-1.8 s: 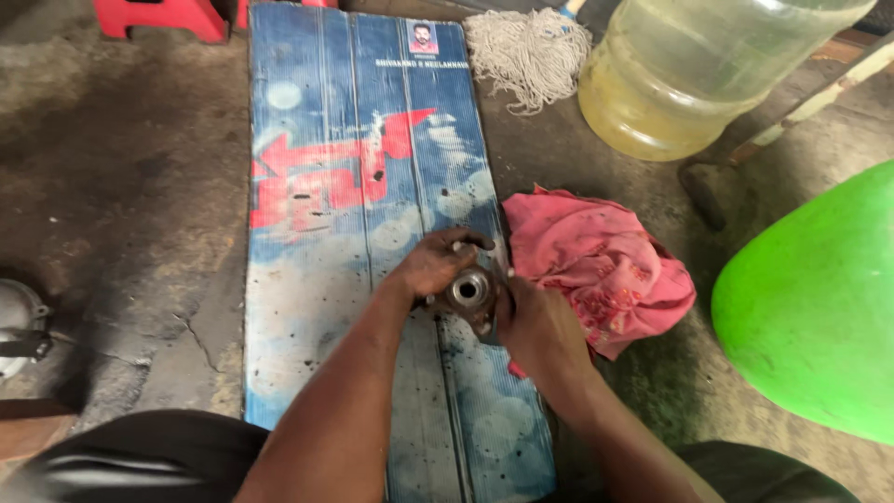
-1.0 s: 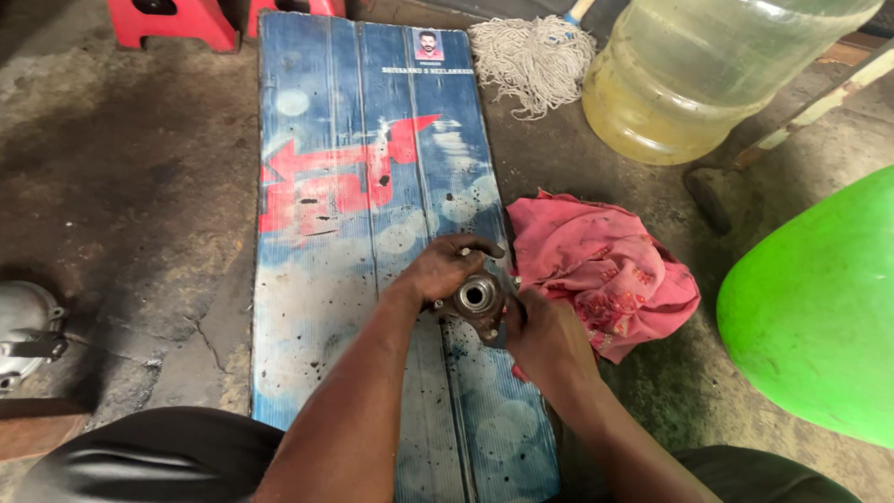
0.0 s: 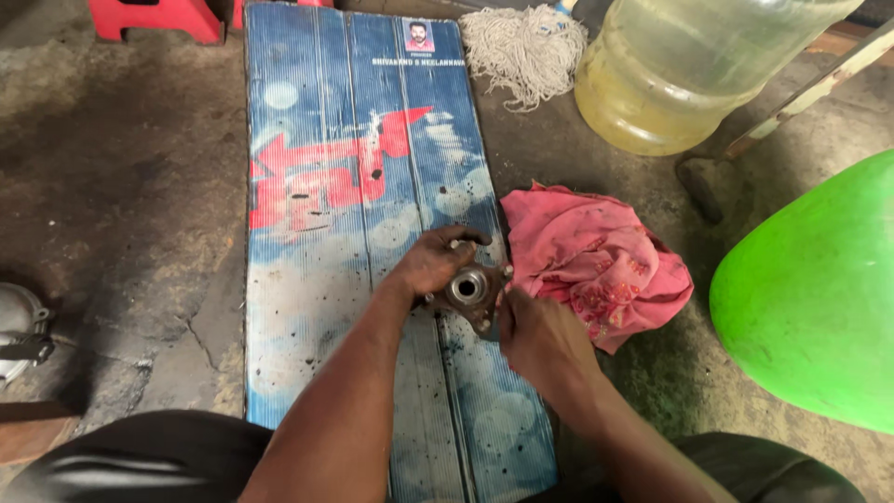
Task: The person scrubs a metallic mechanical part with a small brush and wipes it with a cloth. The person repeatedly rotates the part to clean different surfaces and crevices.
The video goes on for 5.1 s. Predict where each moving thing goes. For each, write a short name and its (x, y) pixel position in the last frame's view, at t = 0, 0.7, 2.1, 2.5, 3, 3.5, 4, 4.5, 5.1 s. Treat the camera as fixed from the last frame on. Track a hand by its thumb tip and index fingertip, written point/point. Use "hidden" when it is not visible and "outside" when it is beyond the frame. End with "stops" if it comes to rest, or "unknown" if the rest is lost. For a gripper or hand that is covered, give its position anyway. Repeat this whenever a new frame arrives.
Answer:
small dark scrubbing tool: (501, 302) (505, 301) (514, 273) (503, 290) (510, 273) (544, 297) (531, 287) (498, 266) (500, 265)
right hand: (513, 304)/(519, 309) (504, 294)/(515, 307) (537, 296)/(530, 285) (518, 308)/(517, 292) (524, 299)/(521, 287) (554, 318)/(546, 294) (537, 300)/(526, 284) (507, 302)/(499, 267) (521, 345)/(507, 262)

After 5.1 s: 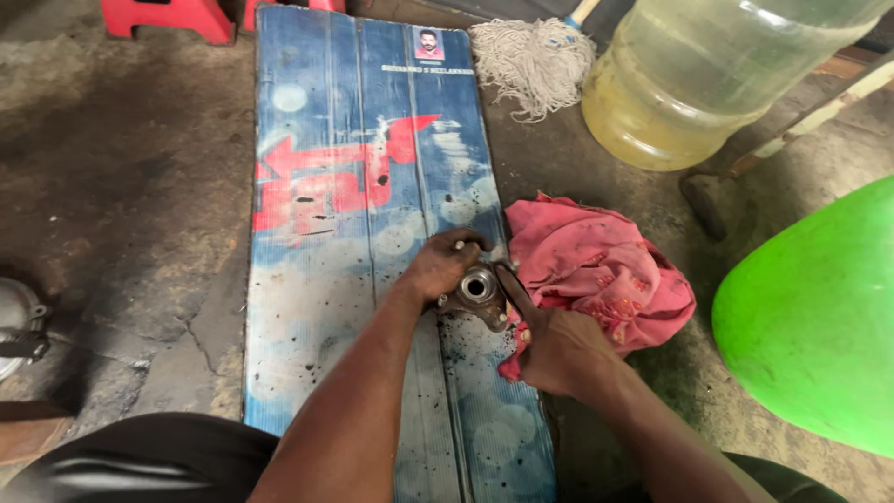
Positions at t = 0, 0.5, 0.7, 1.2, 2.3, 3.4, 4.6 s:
small dark scrubbing tool: (506, 275) (498, 265) (499, 257) (510, 267) (514, 266) (498, 253) (497, 262)
left hand: (476, 250)/(483, 247) (473, 255)/(474, 232) (477, 253)/(484, 232) (488, 251)/(492, 230) (466, 238)/(476, 223) (470, 243)/(483, 226) (476, 249)/(486, 233)
right hand: (525, 356)/(512, 272) (511, 372)/(504, 270) (500, 305)/(497, 264) (508, 300)/(506, 286) (526, 298)/(520, 276) (510, 292)/(503, 279) (511, 292)/(503, 271)

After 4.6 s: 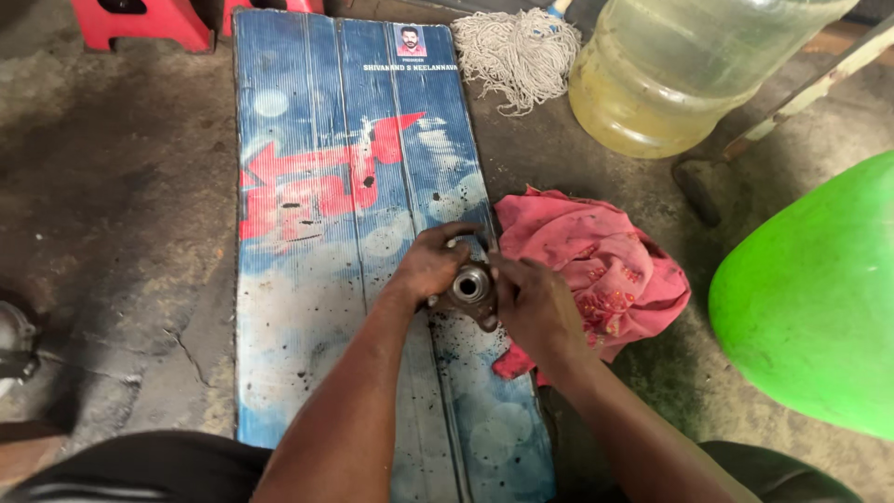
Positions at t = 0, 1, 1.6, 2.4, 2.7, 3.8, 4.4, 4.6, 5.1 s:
small dark scrubbing tool: (487, 258) (492, 266) (497, 268) (476, 247) (477, 255) (521, 317) (489, 255) (497, 268) (519, 282)
left hand: (468, 246)/(478, 228) (469, 240)/(478, 216) (470, 238)/(476, 213) (453, 241)/(462, 215) (456, 244)/(467, 220) (450, 236)/(458, 214) (455, 238)/(466, 220) stops
right hand: (503, 288)/(495, 267) (510, 294)/(504, 286) (510, 287)/(497, 261) (498, 278)/(483, 253) (496, 283)/(483, 263) (529, 324)/(525, 308) (492, 271)/(501, 278) (500, 274)/(508, 287) (527, 296)/(535, 305)

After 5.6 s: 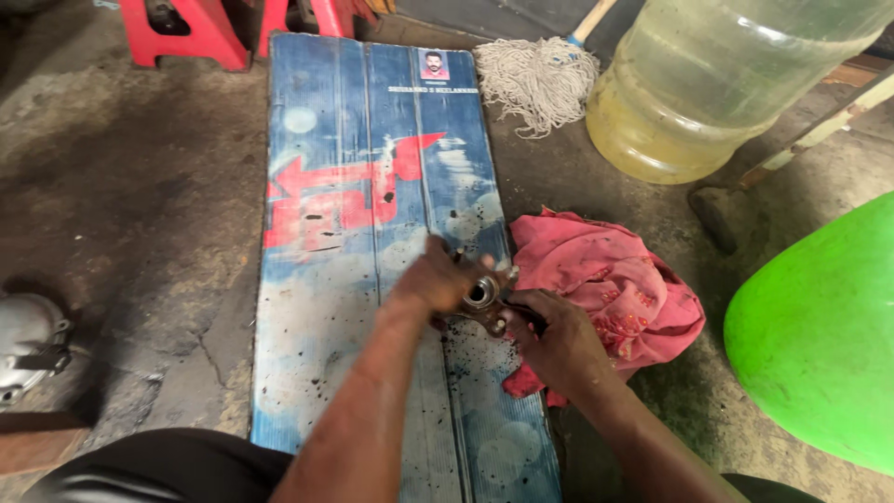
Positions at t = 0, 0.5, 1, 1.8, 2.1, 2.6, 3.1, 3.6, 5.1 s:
metal wheel hub with studs: (481, 293) (478, 276) stops
small dark scrubbing tool: (525, 313) (503, 286) (500, 286) (510, 294) (509, 290) (500, 306) (515, 283) (517, 291) (516, 279)
left hand: (494, 265)/(438, 248) (474, 241)/(470, 230) (476, 235)/(472, 241) stops
right hand: (513, 316)/(509, 297) (511, 316)/(497, 290) (508, 312)/(493, 290) (514, 320)/(493, 307) (514, 317)/(496, 289) (525, 328)/(516, 320) (527, 322)/(509, 305) (518, 322)/(499, 293) (521, 316)/(508, 308)

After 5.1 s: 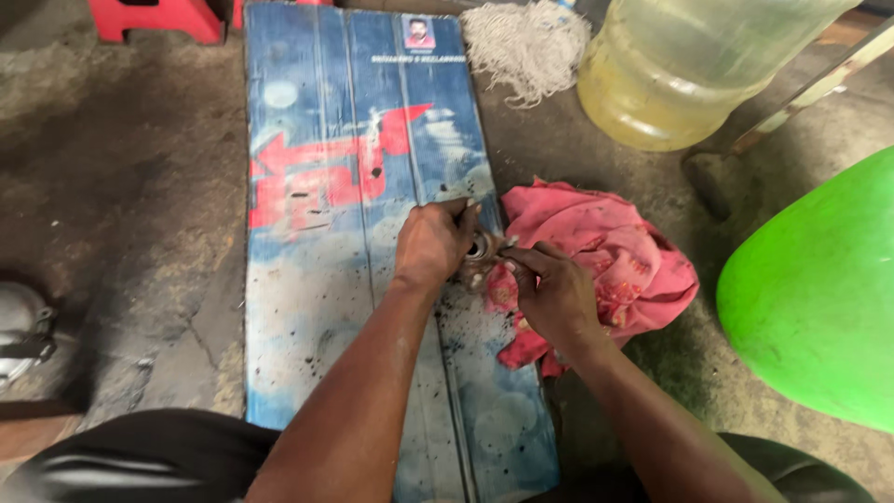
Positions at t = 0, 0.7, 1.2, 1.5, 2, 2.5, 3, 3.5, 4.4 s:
small dark scrubbing tool: (511, 254) (509, 256) (495, 285) (491, 293) (509, 261) (507, 268) (501, 279) (500, 264) (512, 259)
right hand: (517, 292)/(503, 285) (506, 291)/(495, 276) (510, 292)/(490, 284) (496, 286)/(484, 272) (515, 296)/(507, 298) (506, 288)/(490, 271) (511, 305)/(498, 274) (504, 279)/(496, 268) (508, 274)/(500, 268)

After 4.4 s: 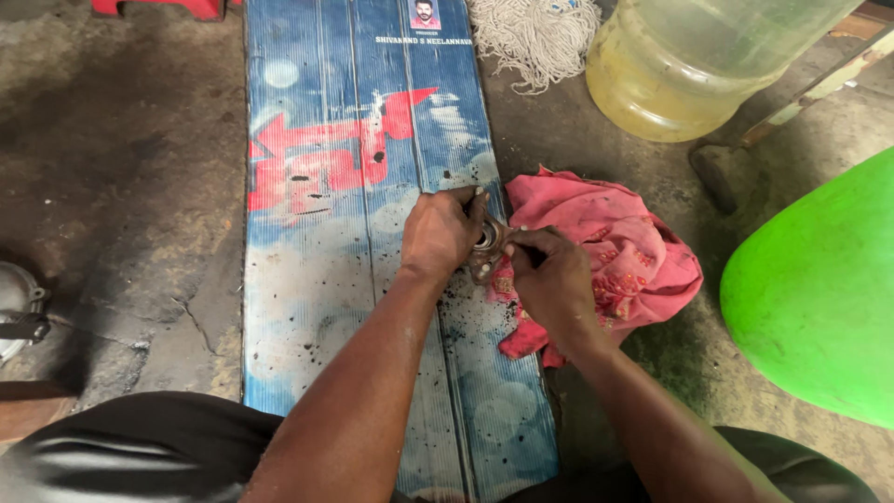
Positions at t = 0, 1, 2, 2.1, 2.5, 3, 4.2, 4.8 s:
small dark scrubbing tool: (520, 245) (501, 264) (522, 242) (502, 265) (515, 248) (502, 265) (505, 271) (524, 244)
right hand: (515, 260)/(507, 254) (513, 271)/(503, 273) (518, 275)/(510, 269) (517, 281)/(501, 279) (507, 258)/(503, 246) (521, 272)/(505, 264) (514, 275)/(503, 268) (521, 274)/(499, 249)

